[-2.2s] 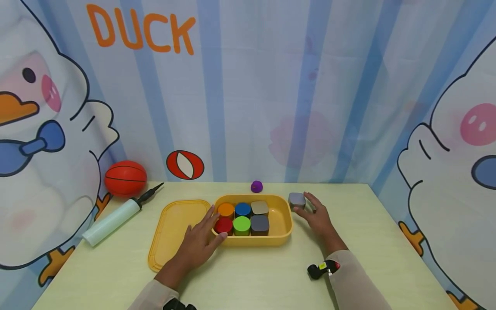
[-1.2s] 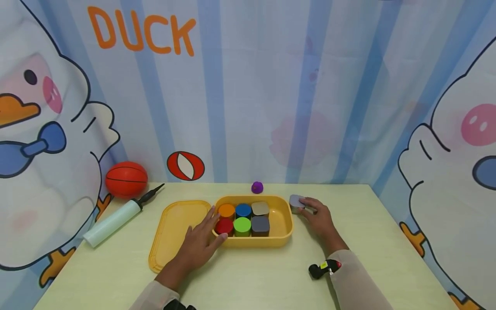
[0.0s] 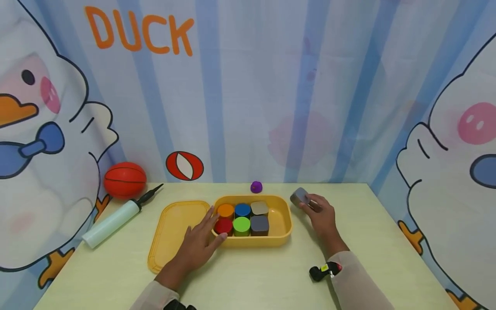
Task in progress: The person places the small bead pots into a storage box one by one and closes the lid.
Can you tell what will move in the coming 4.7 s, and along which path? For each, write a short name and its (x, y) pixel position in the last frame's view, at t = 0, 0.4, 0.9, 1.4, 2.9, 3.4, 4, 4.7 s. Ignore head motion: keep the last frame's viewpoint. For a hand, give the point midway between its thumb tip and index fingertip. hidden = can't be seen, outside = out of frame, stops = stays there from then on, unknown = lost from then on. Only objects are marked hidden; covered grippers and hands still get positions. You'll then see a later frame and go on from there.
square bead pot with pale lavender lid: (300, 198) (301, 197) (293, 198) (282, 204) (275, 214) stops
right hand: (298, 196) (300, 197) (294, 198) (283, 203) (276, 211) (276, 214) (275, 211) (291, 212)

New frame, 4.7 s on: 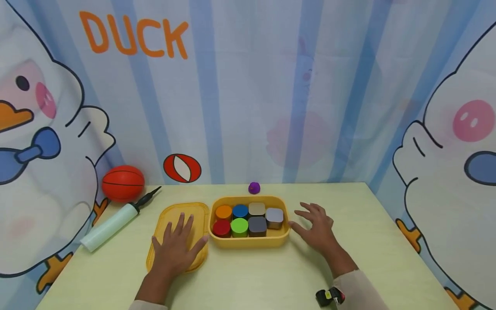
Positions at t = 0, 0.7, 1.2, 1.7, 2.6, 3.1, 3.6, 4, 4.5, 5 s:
yellow storage box lid: (181, 234) (181, 234) (181, 234) (181, 234) (181, 234) (180, 236) (173, 221) (170, 201) (192, 184) (221, 185)
left hand: (204, 220) (181, 230) (176, 233) (174, 234) unknown
right hand: (288, 212) (294, 217) (263, 219) (209, 239) (191, 251) (188, 251) (187, 247) (188, 233) (215, 208) (244, 179)

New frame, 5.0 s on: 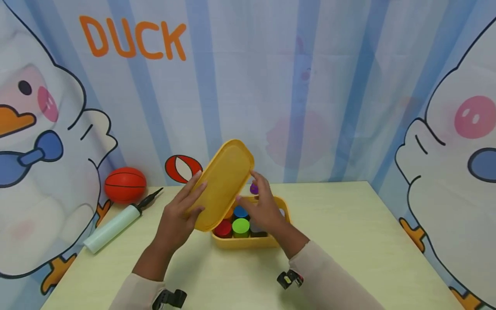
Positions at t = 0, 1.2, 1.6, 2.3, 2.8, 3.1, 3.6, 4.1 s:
yellow storage box lid: (221, 185) (240, 182) (237, 189) (245, 194) (246, 197) (246, 201) (250, 206) (251, 209)
left hand: (208, 192) (216, 186) (222, 193) (226, 198) (229, 203) (231, 203) (237, 209) (242, 214)
right hand: (244, 179) (262, 171) (262, 183) (266, 196) (269, 202) (272, 207) (275, 209) (275, 214)

